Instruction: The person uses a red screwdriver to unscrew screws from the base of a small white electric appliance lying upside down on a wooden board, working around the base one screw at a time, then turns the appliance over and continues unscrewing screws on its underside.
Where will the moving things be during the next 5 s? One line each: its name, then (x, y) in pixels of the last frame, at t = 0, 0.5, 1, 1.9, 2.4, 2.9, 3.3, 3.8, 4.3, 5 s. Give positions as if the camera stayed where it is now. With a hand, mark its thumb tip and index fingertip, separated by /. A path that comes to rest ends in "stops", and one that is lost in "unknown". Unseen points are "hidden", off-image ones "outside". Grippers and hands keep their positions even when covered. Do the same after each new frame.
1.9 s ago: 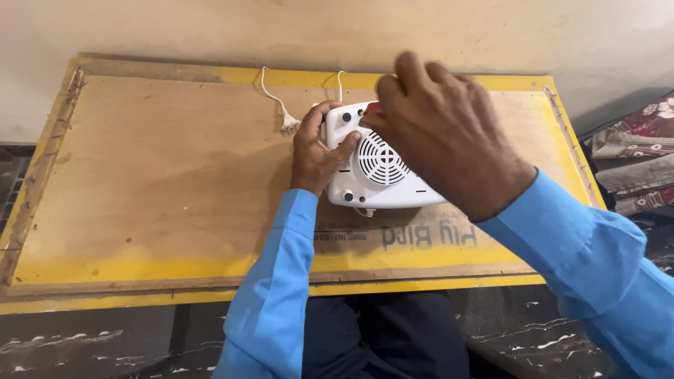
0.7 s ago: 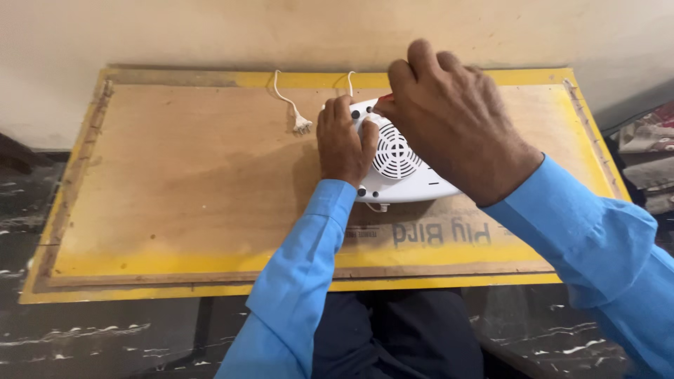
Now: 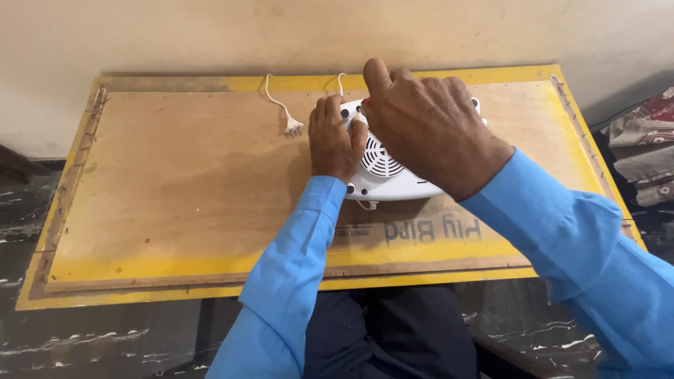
red screwdriver: (366, 100) (366, 103) hidden hidden hidden (369, 108) (368, 110) (365, 113) (367, 114) (379, 111)
right hand: (369, 109)/(395, 97) (370, 102)/(390, 87) (381, 116)/(379, 102) (364, 109)/(379, 87) (375, 121)/(379, 107) (366, 118)/(400, 111) (375, 117)/(373, 111) (391, 124)/(377, 106) (383, 129)/(379, 107) (375, 127)/(393, 96)

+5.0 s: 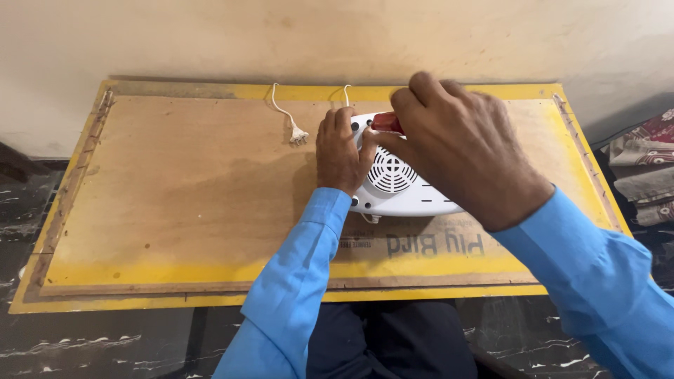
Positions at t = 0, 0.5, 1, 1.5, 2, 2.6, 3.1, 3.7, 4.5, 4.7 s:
red screwdriver: (388, 123) (378, 123) (380, 123) (384, 123) (429, 168) (413, 217) (404, 222) (378, 218) (373, 221) (370, 214)
right hand: (383, 140)/(404, 108) (383, 140)/(391, 114) (382, 134)/(393, 115) (377, 130)/(407, 123) (445, 189)/(468, 162) (432, 236)/(444, 210) (419, 247)/(429, 220) (402, 261)/(380, 224) (385, 250)/(380, 235) (385, 247)/(377, 232)

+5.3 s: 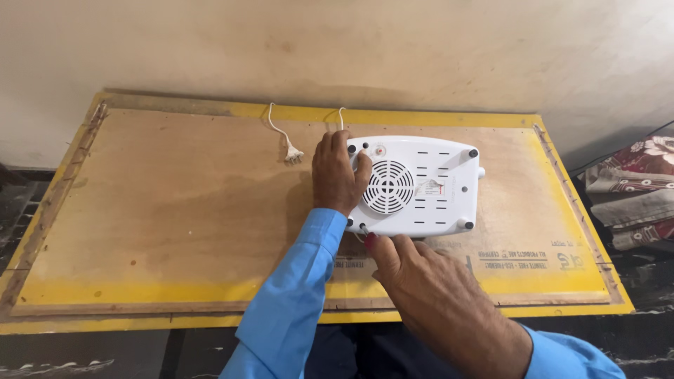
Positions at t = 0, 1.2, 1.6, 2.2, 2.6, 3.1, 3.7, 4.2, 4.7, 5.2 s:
right hand: (381, 276)/(380, 245) (380, 261)/(400, 247) (385, 276)/(378, 257) (393, 273)/(383, 249) (374, 276)/(388, 254) (371, 262)/(391, 249) (388, 269)/(388, 256) (376, 277)/(383, 248) (382, 277)/(386, 254) (390, 268)/(403, 252)

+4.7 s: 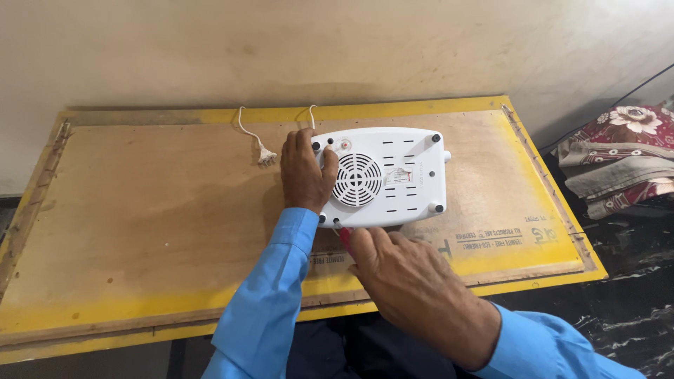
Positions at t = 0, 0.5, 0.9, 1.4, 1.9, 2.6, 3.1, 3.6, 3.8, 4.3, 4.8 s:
red screwdriver: (344, 235) (351, 231) (355, 231) (341, 233) (341, 229) (346, 233) (348, 231) (350, 235) (345, 231) (455, 165) (489, 163)
right hand: (359, 264)/(361, 241) (366, 254)/(378, 237) (354, 253)/(386, 238) (344, 269)/(363, 244) (363, 249)/(359, 231) (369, 264)/(367, 244) (363, 249)/(373, 236) (352, 261)/(369, 233) (347, 261)/(362, 239) (501, 154)/(497, 162) (513, 173)/(503, 176)

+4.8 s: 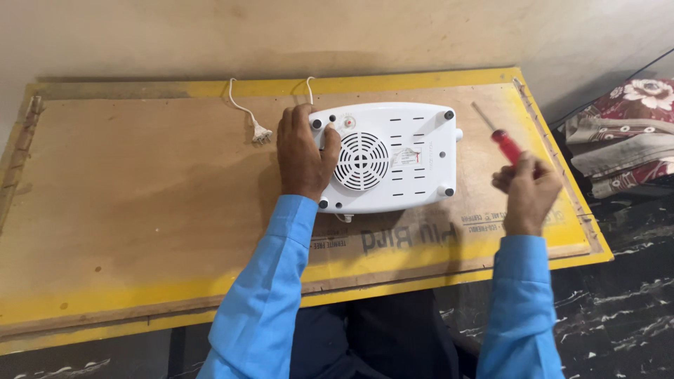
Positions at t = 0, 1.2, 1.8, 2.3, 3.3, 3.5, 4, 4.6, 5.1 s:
white electric appliance: (380, 158) (376, 158) (376, 164) (382, 172) (362, 137) (361, 147) (359, 147) (348, 129) (341, 127)
red screwdriver: (502, 140) (434, 149) stops
left hand: (330, 128)/(316, 111) (322, 143)/(292, 115) (317, 190)/(290, 168) (316, 185)/(286, 158) (311, 191)/(250, 102) (305, 203)/(254, 113) (291, 193)/(258, 117) (299, 200)/(250, 118) (298, 178)/(263, 79)
right hand: (527, 150)/(515, 153) (487, 194)/(487, 189) (496, 196)/(487, 196) (496, 189)/(464, 194) (412, 181)/(422, 167) (410, 182)/(412, 171) (404, 189)/(418, 172) (434, 157)/(453, 124) (378, 169)/(389, 105)

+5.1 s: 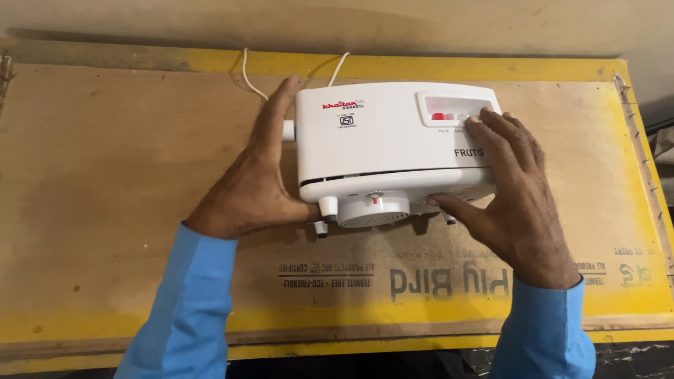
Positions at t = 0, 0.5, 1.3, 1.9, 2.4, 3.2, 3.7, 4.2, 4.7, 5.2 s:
white electric appliance: (396, 153) (400, 150) (389, 143) (385, 145) (376, 144) (384, 142) (389, 139) (391, 136) (398, 140) (400, 143)
red screwdriver: (522, 195) (522, 195) (522, 195) (522, 195) (522, 195) (500, 204) (441, 286) (397, 272) (380, 269) (373, 265)
left hand: (329, 214)/(292, 77) (329, 210)/(321, 93) (345, 184)/(344, 74) (333, 185)/(324, 76) (314, 195)/(307, 78) (324, 188)/(314, 86) (335, 181)/(323, 75) (341, 179)/(327, 73) (352, 190)/(335, 75) (349, 196)/(336, 80)
right hand: (435, 209)/(469, 126) (442, 203)/(480, 123) (428, 180)/(459, 109) (337, 255)/(333, 236) (424, 249)/(427, 231) (499, 220)/(493, 221) (446, 310)/(453, 281) (410, 289)/(418, 262) (390, 284)/(409, 255) (384, 276)/(385, 262)

